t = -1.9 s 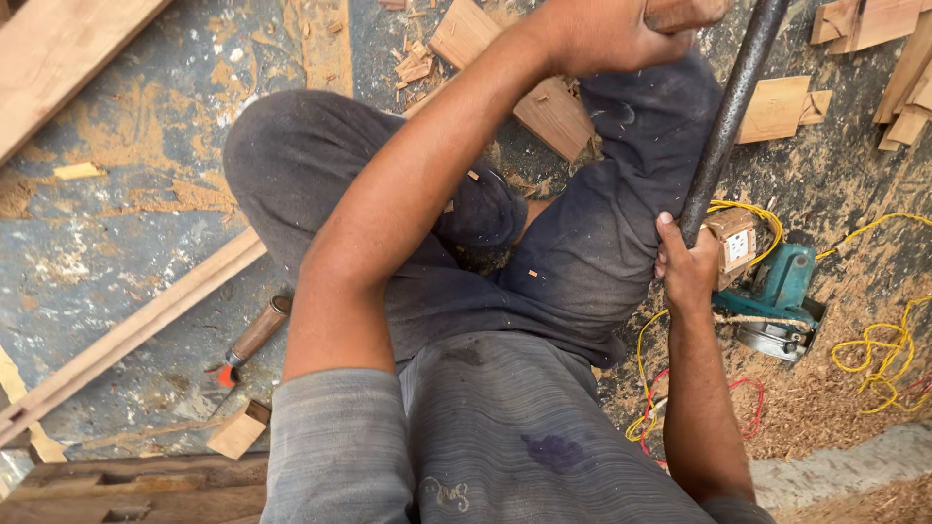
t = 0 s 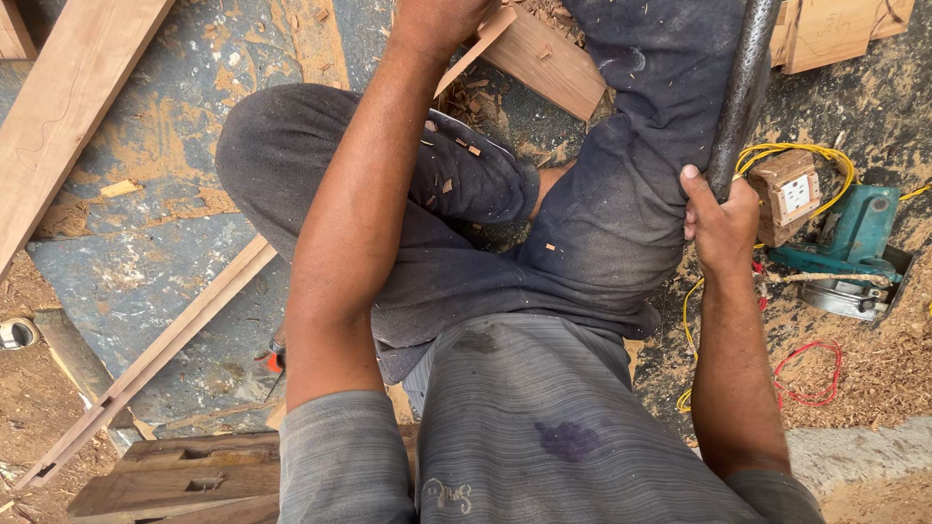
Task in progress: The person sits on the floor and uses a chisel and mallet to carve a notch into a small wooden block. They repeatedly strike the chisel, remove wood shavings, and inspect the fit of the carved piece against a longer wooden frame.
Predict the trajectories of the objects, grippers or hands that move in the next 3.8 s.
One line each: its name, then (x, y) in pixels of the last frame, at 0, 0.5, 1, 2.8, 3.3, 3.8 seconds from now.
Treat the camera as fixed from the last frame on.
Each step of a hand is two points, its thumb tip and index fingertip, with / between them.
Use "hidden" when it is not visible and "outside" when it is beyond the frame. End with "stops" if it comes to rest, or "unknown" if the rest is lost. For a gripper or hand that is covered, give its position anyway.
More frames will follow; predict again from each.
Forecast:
wide chisel with wooden handle: hidden hidden outside (648, 26) outside outside
dark metal rod mallet: (746, 80) (758, 50) (914, 186) (737, 12) (729, 76) (739, 42)
right hand: (687, 170)/(692, 194) (693, 161)/(694, 185) outside/(877, 139) (719, 169)/(689, 191) (707, 175)/(674, 197) (708, 177)/(672, 195)

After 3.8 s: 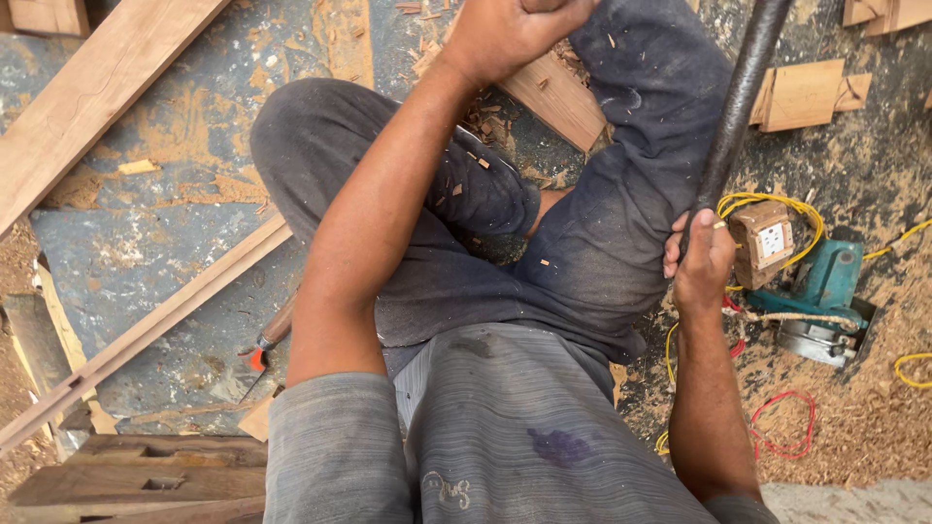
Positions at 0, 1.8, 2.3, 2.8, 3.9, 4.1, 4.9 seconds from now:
wide chisel with wooden handle: (539, 4) (613, 36) (643, 83) (684, 75) (689, 75) (685, 73) (657, 53)
dark metal rod mallet: (743, 95) (693, 136) (743, 67) (729, 208) (729, 202) (728, 197) (830, 276)
left hand: (587, 5)/(549, 25) (615, 103)/(644, 23) (613, 131)/(656, 54) (649, 111)/(683, 39) (651, 115)/(682, 44) (648, 109)/(692, 37) (629, 109)/(676, 27)
right hand: (714, 208)/(680, 226) (693, 223)/(676, 248) (726, 223)/(707, 252) (730, 211)/(713, 243) (729, 204)/(713, 236) (727, 203)/(711, 233) (853, 289)/(795, 252)

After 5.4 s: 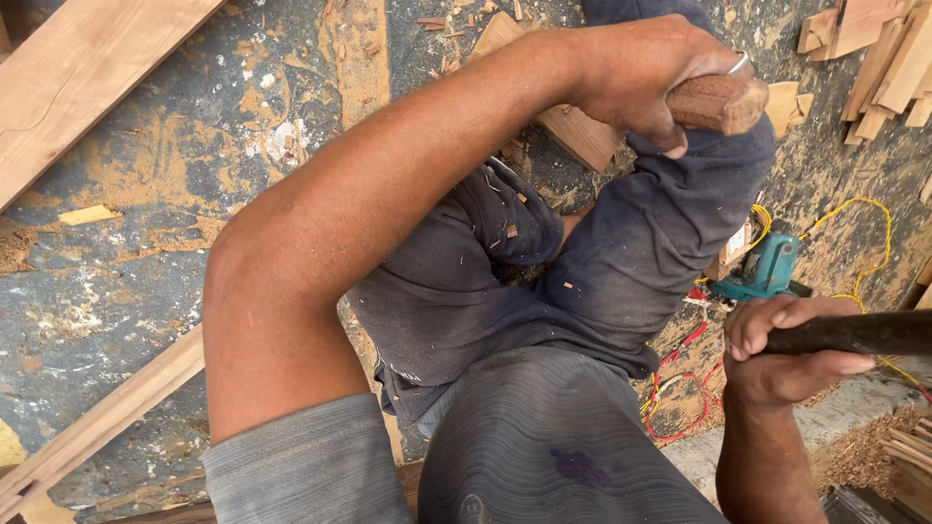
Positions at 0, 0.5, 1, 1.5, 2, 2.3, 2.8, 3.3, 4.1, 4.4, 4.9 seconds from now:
wide chisel with wooden handle: (702, 102) (709, 117) (704, 83) (721, 92) (674, 130) (678, 121) (692, 105) (700, 109) (696, 118) (695, 131) (693, 112)
dark metal rod mallet: (859, 335) (824, 161) (814, 158) (816, 154) (751, 180) (722, 180) (663, 193) (669, 195) (667, 196) (666, 202) (661, 194)
left hand: (673, 158)/(738, 84) (691, 153)/(730, 90) (686, 139)/(733, 72) (696, 145)/(761, 62) (672, 157)/(700, 125) (682, 166)/(692, 117) (685, 160)/(729, 79) (679, 159)/(722, 85) (676, 169)/(710, 104) (675, 174)/(717, 105) (674, 163)/(733, 76)
right hand: (839, 354)/(764, 320) (768, 298)/(720, 298) (771, 295)/(723, 296) (768, 296)/(719, 298) (731, 278)/(690, 285) (703, 270)/(668, 282) (666, 246)/(646, 267) (673, 242)/(653, 265) (673, 239)/(653, 264) (673, 242)/(652, 266) (666, 244)/(646, 268)

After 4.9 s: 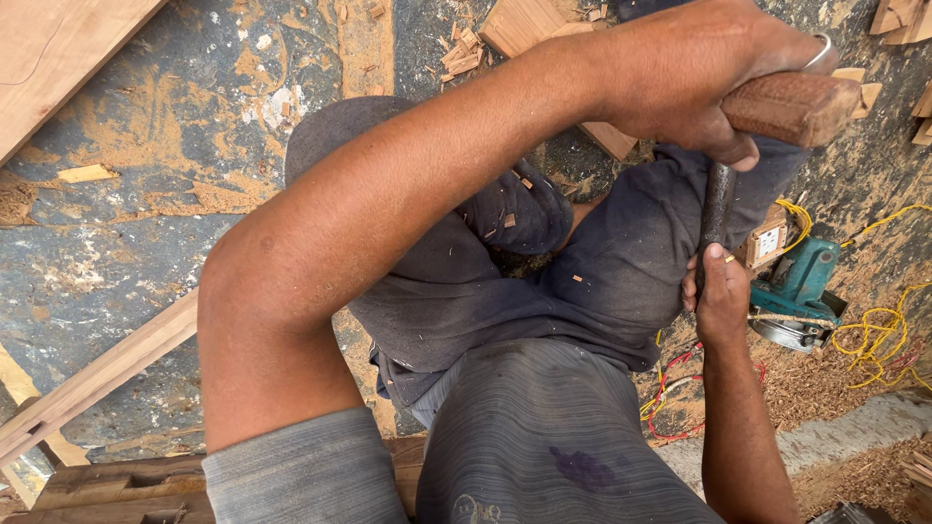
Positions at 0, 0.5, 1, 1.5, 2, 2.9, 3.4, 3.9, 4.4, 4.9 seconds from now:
wide chisel with wooden handle: (772, 108) (773, 106) (755, 130) (673, 110) (692, 73) outside (679, 3) (617, 31) (647, 64) (624, 49)
dark metal rod mallet: (719, 189) (719, 187) (729, 179) (710, 152) (724, 109) (760, 172) (751, 99) (815, 160) (779, 168) (689, 114)
left hand: (739, 166)/(831, 66) (736, 161)/(816, 69) (718, 165)/(777, 113) (668, 156)/(741, 90) (706, 115)/(734, 76) (746, 34)/(695, 23) (698, 53)/(661, 45) outside (696, 85)/(662, 65) (683, 68)/(655, 61)
right hand: (719, 246)/(692, 269) (720, 246)/(693, 268) (724, 252)/(694, 271) (751, 304)/(718, 308) (741, 276)/(715, 282) (757, 306)/(699, 295) (782, 262)/(743, 246) (814, 275)/(754, 282) (808, 318)/(737, 307) (721, 262)/(696, 251)

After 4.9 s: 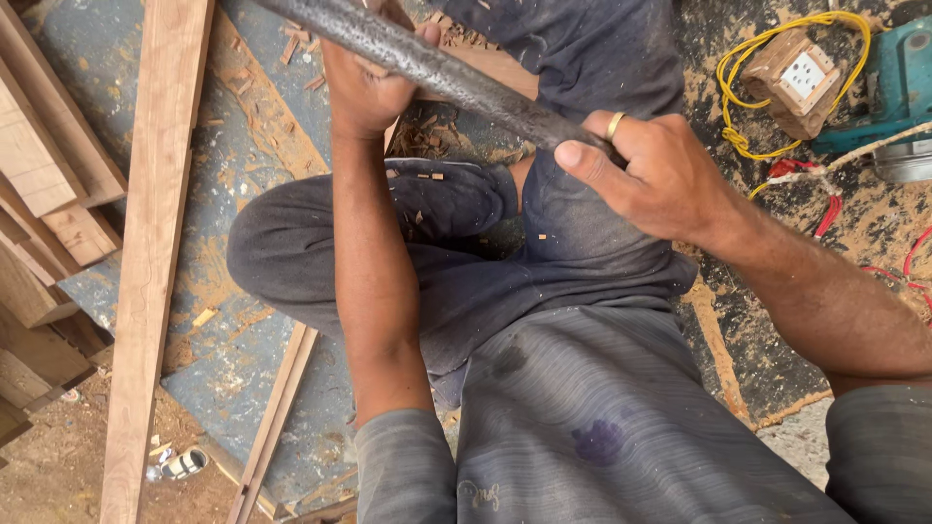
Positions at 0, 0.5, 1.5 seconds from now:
wide chisel with wooden handle: (373, 61) (312, 42) (377, 73)
dark metal rod mallet: (430, 68) (511, 52) (446, 90)
left hand: (434, 30)/(412, 44) (336, 30)/(329, 44) (440, 44)/(412, 38)
right hand: (567, 154)/(585, 150) (606, 142)/(607, 174) (570, 171)/(587, 192)

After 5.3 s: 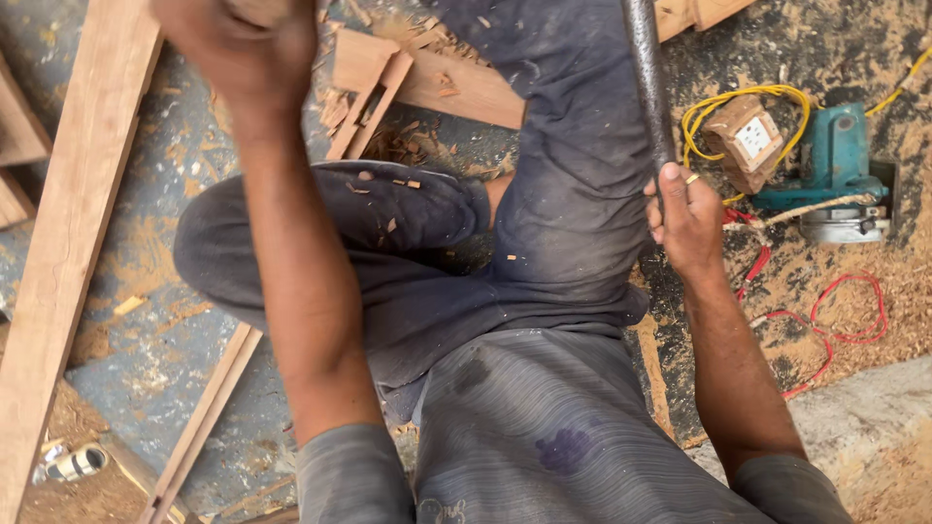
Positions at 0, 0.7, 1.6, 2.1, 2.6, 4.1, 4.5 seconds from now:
wide chisel with wooden handle: hidden (192, 77) (194, 109) stops
dark metal rod mallet: (647, 65) (618, 207) (611, 228) (607, 239) hidden hidden hidden
wooden block with tenons at both ends: hidden hidden hidden hidden hidden (493, 68) (334, 99)
right hand: (671, 165)/(649, 193) (612, 256)/(629, 249) (628, 76)/(640, 57) outside unknown

